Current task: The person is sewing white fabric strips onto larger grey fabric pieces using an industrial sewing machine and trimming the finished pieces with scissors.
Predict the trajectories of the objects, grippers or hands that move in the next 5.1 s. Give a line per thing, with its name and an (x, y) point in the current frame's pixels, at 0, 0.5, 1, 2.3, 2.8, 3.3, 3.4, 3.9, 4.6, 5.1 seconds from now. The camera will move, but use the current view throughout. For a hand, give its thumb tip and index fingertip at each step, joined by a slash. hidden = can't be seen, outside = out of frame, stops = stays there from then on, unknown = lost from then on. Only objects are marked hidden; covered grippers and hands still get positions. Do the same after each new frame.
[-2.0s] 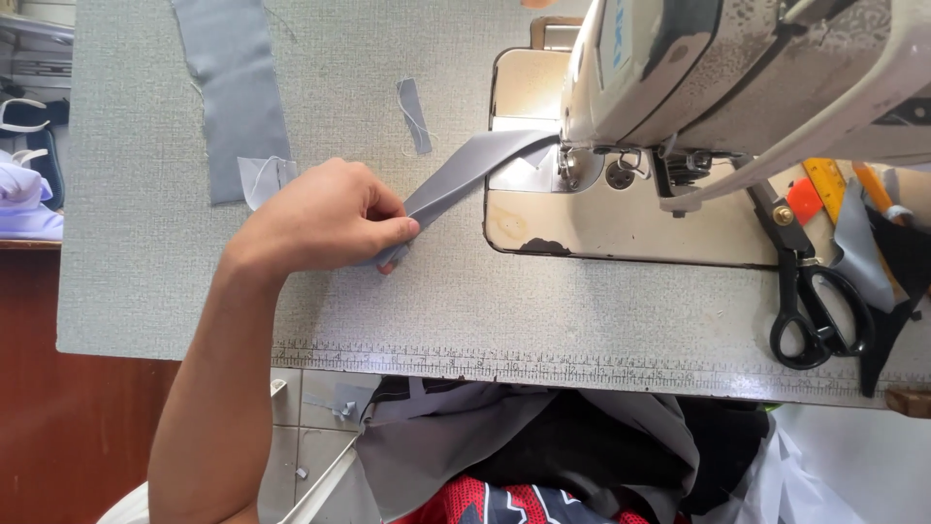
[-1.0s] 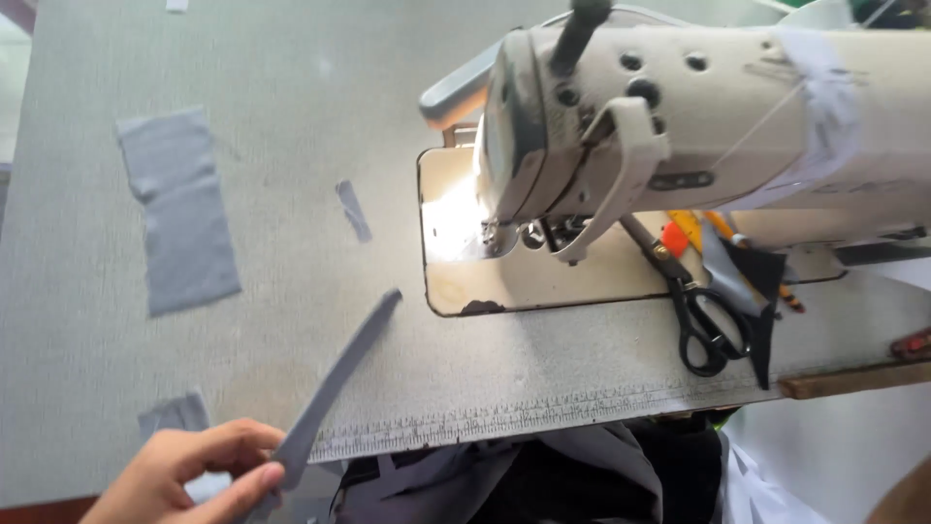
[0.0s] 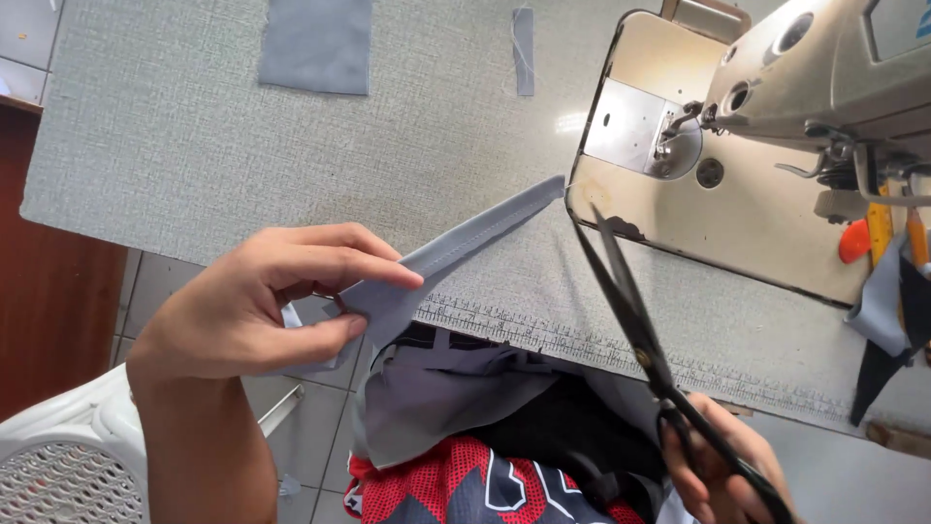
black tailor scissors: (659, 378) (651, 388) (590, 405) (753, 403) (850, 301) (867, 279) stops
folded grey fabric strip: (458, 247) (472, 162) (546, 186) (572, 190) (572, 190) (614, 237) (607, 245) (606, 255) (605, 264) (595, 261)
folded grey fabric strip: (308, 335) (333, 327) (413, 303) (350, 227) (373, 161) (396, 95) stops
left hand: (363, 319)/(416, 288) (406, 308)/(445, 210) (441, 307)/(513, 241) (423, 201)/(480, 123) (482, 58)/(536, 39) (626, 275)/(636, 250) (624, 201)/(631, 190) (676, 169)/(655, 182) (618, 181)/(620, 184) (619, 146)/(620, 168)
right hand: (748, 471)/(665, 432) (709, 486)/(664, 446) (644, 500)/(625, 468) (763, 495)/(756, 466) (821, 348)/(852, 325) (647, 300)/(651, 266) (631, 301)/(634, 265) (634, 304)/(640, 268) (639, 327)/(665, 257) (628, 304)/(651, 260)

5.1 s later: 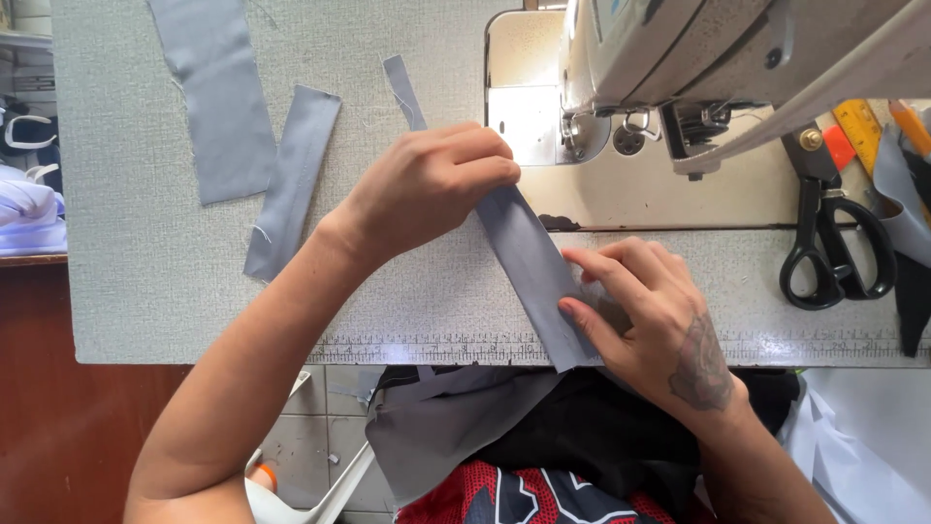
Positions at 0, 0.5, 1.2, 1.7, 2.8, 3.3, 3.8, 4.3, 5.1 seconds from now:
folded grey fabric strip: (531, 265) (539, 281) (554, 263) (553, 236) (543, 199) (540, 174) (541, 118) (542, 74) (527, 73)
left hand: (493, 160)/(500, 180) (507, 224)/(520, 194) (548, 225)/(552, 167) (554, 195)/(557, 132) (534, 139)/(531, 139) (547, 257)/(548, 221) (548, 203)/(551, 157) (549, 169)/(551, 119) unknown
right hand: (565, 301)/(570, 254) (565, 307)/(557, 281) (552, 271)/(560, 208) (557, 238)/(564, 173) (545, 226)/(562, 172) (544, 271)/(560, 229) (547, 212)/(563, 175) (546, 207)/(560, 175) (569, 275)/(571, 232)

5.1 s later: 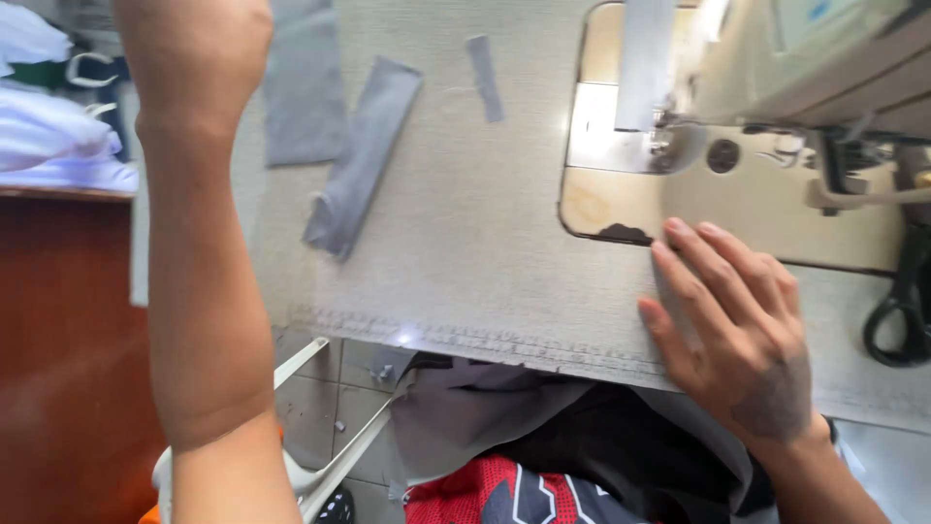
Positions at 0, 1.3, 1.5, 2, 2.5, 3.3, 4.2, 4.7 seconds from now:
folded grey fabric strip: (364, 157) (591, 276) (622, 336) (620, 338) (614, 314) (609, 307) (631, 249) (631, 240)
right hand: (645, 294)/(656, 249) (710, 321)/(690, 300) (623, 344)/(616, 320) (623, 326)/(626, 335) (645, 329)/(629, 303) (613, 315)/(635, 263) (638, 253)/(658, 201) (639, 240)/(658, 189)

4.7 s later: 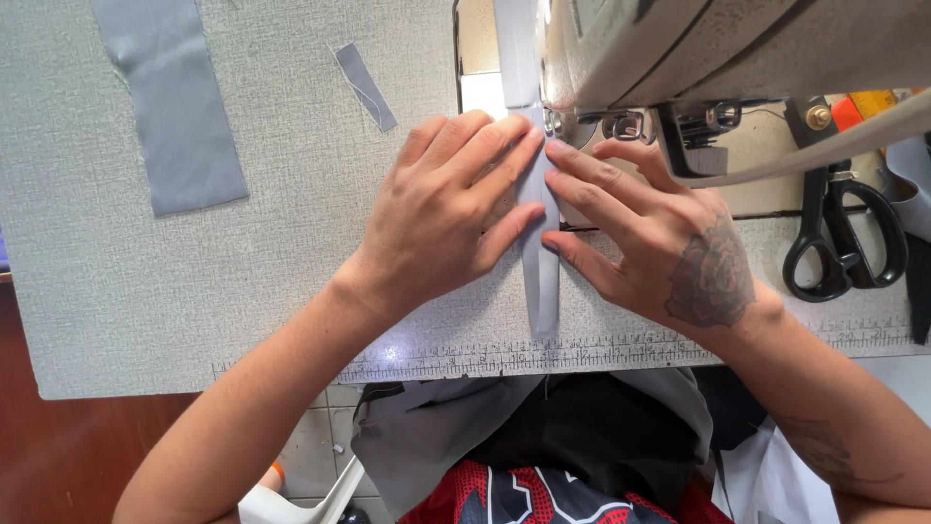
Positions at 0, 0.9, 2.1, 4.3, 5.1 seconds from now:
black tailor scissors: (825, 189) (825, 189) (825, 189) (825, 189) (543, 398)
folded grey fabric strip: (518, 44) hidden hidden hidden (303, 151)
folded grey fabric strip: (540, 226) (530, 194) (530, 121) (329, 139) (339, 224)
wide grey fabric rectangle: (175, 99) (175, 99) (175, 99) (140, 137) (226, 194)
left hand: (545, 203)/(536, 133) (523, 257)/(529, 221) (534, 193)/(530, 124) (342, 119)/(226, 5) (309, 219)/(250, 181)
right hand: (542, 226)/(548, 172) (562, 291)/(548, 282) (549, 260)/(549, 221) (902, 264)/(896, 221) (608, 484)/(578, 448)

